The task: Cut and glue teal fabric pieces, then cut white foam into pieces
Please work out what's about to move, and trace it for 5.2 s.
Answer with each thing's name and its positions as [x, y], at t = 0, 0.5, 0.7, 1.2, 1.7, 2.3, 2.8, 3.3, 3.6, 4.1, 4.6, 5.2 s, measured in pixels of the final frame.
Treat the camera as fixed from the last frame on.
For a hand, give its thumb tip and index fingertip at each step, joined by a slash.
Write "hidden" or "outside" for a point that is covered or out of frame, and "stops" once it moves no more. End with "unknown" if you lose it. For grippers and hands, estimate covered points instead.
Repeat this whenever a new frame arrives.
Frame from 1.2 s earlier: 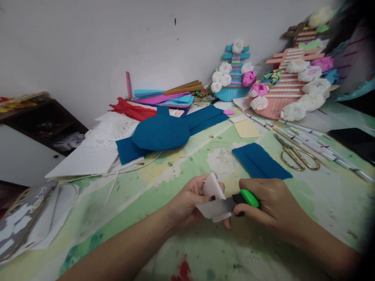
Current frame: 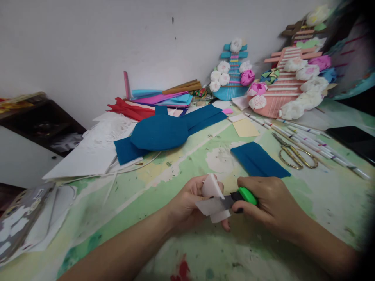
green and black utility knife: [243, 196] [243, 195] [242, 200] [246, 190] [243, 194] [246, 187] [244, 194] [245, 188] [245, 191] [244, 193] [246, 185] [245, 190]
small white foam block: [215, 197] [215, 197] [218, 199] [214, 199] [220, 206] [217, 202] [223, 213] [221, 209] [224, 213] [226, 216] [217, 211] [219, 217]
left hand: [220, 204]/[218, 195] [221, 204]/[219, 194] [224, 206]/[223, 197] [216, 209]/[218, 197] [223, 214]/[222, 201] [219, 207]/[222, 199] [227, 216]/[228, 205] [224, 214]/[229, 204] [225, 218]/[232, 206] [229, 219]/[234, 207] [220, 211]/[227, 210] [222, 218]/[228, 207]
right hand: [230, 199]/[247, 203] [229, 202]/[247, 203] [227, 211]/[246, 207] [232, 194]/[251, 199] [229, 199]/[247, 203] [233, 189]/[253, 197] [231, 199]/[249, 202] [232, 192]/[252, 199] [231, 193]/[251, 200] [230, 195]/[249, 201] [233, 187]/[251, 196] [231, 193]/[249, 199]

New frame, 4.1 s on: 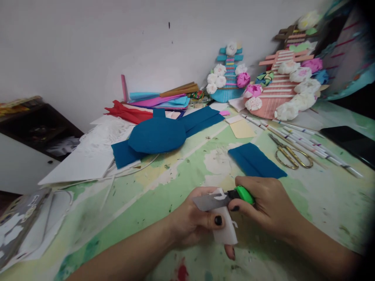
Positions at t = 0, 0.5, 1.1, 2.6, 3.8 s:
green and black utility knife: [241, 194] [243, 186] [242, 191] [253, 181] [235, 198]
small white foam block: [223, 218] [214, 213] [217, 220] [219, 193] [202, 178]
left hand: [226, 222]/[231, 209] [217, 214]/[224, 212] [219, 220]/[225, 209] [223, 190]/[218, 177] [216, 186]/[207, 172]
right hand: [227, 196]/[246, 202] [230, 189]/[248, 197] [228, 194]/[247, 200] [233, 194]/[226, 193] [218, 204]/[239, 209]

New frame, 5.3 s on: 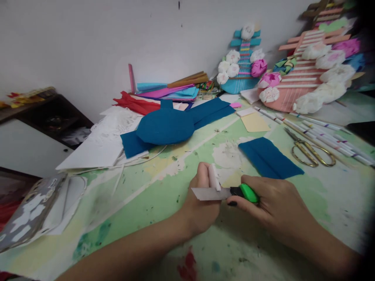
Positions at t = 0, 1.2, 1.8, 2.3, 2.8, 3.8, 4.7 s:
green and black utility knife: [246, 193] [249, 185] [245, 189] [253, 178] [265, 161] [262, 167] [247, 190]
small white foam block: [214, 178] [213, 181] [222, 188] [217, 189] [213, 174] [211, 170] [215, 172]
left hand: [226, 184]/[214, 181] [215, 185]/[215, 182] [229, 194]/[222, 191] [219, 190]/[221, 185] [228, 177]/[210, 174] [217, 167]/[215, 168] [226, 179]/[219, 176]
right hand: [230, 197]/[249, 202] [232, 189]/[252, 195] [230, 197]/[249, 198] [237, 183]/[258, 191] [250, 163]/[270, 178] [246, 167]/[262, 177] [230, 196]/[251, 196]

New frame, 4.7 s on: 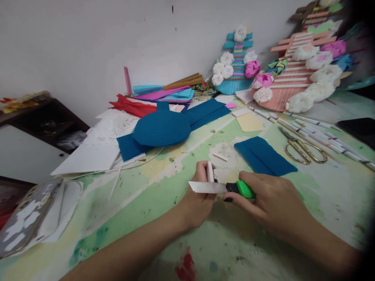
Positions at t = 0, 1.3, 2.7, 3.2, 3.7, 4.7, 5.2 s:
green and black utility knife: [241, 189] [244, 189] [244, 186] [246, 186] [246, 186] [259, 164] [258, 166]
small white foam block: [210, 173] [210, 176] [214, 181] [214, 181] [217, 186] [212, 179] [214, 179]
left hand: [222, 179]/[215, 176] [218, 177]/[212, 178] [221, 179]/[219, 184] [219, 181]/[218, 184] [221, 185]/[221, 184] [222, 184]/[215, 171] [231, 192]/[213, 168]
right hand: [225, 196]/[246, 194] [228, 194]/[249, 196] [228, 190]/[247, 196] [229, 191]/[249, 194] [230, 192]/[248, 195] [244, 162]/[264, 176] [248, 169]/[260, 180]

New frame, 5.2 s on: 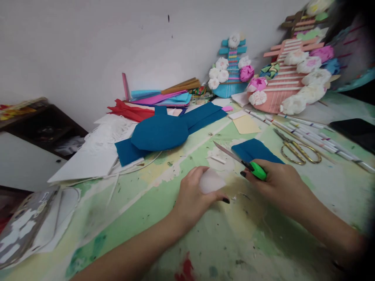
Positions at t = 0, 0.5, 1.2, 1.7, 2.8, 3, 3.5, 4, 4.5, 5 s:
green and black utility knife: [254, 169] [254, 170] [237, 187] [246, 170] [251, 155] [265, 147] [259, 150] [260, 152] [308, 136] [332, 128]
small white foam block: [212, 182] [212, 175] [207, 174] [202, 170] [204, 157] [221, 158] [225, 161] [136, 172] [329, 268] [193, 180]
short white foam strip: [218, 160] [218, 160] [218, 160] [218, 160] [218, 160] [234, 163] [201, 175] [161, 188] [113, 205] [113, 205]
left hand: [229, 195]/[211, 171] [213, 179]/[207, 179] [212, 184]/[210, 180] [202, 171]/[200, 179] [208, 158]/[211, 148] [231, 169]/[234, 164] [227, 167]/[216, 164] [133, 176]/[128, 179] outside/[323, 237] [189, 182]/[189, 172]
right hand: [245, 172]/[257, 182] [237, 175]/[248, 179] [226, 191]/[239, 196] [238, 176]/[247, 184] [246, 161]/[250, 169] [258, 153]/[261, 162] [256, 156]/[256, 161] [253, 159]/[258, 163] [283, 141]/[295, 140] [304, 133]/[317, 127]

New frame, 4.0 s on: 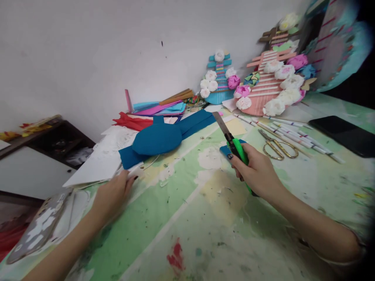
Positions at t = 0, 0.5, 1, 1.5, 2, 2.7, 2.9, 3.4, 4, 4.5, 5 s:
green and black utility knife: [236, 149] [269, 134] [286, 126] [275, 133] [272, 130] [270, 133] [271, 137] [270, 134] [281, 134] [255, 147] [248, 151]
small white foam block: [136, 173] [284, 238] [184, 178] [305, 268] [142, 174] [153, 168] [263, 225] [122, 193] [193, 176] [219, 169] [116, 182]
short white foam strip: [156, 186] [116, 201] [116, 201] [116, 201] [116, 201] [116, 201] [116, 201] [116, 201] [116, 201] [116, 201] hidden
left hand: [134, 177]/[129, 180] [283, 246]/[284, 215] [180, 179]/[182, 171] [296, 265]/[305, 233] [141, 174]/[141, 166] [153, 167]/[151, 174] [265, 240]/[249, 242] [130, 198]/[122, 213] [193, 179]/[191, 187] [221, 170]/[214, 179] [122, 183]/[118, 195]
right hand: [230, 156]/[235, 159] [251, 139]/[262, 137] [267, 132]/[277, 127] [259, 138]/[269, 133] [256, 137]/[266, 132] [255, 139]/[264, 134] [255, 141]/[264, 137] [254, 140]/[263, 136] [264, 140]/[273, 134] [241, 152]/[249, 147] [236, 154]/[241, 151]

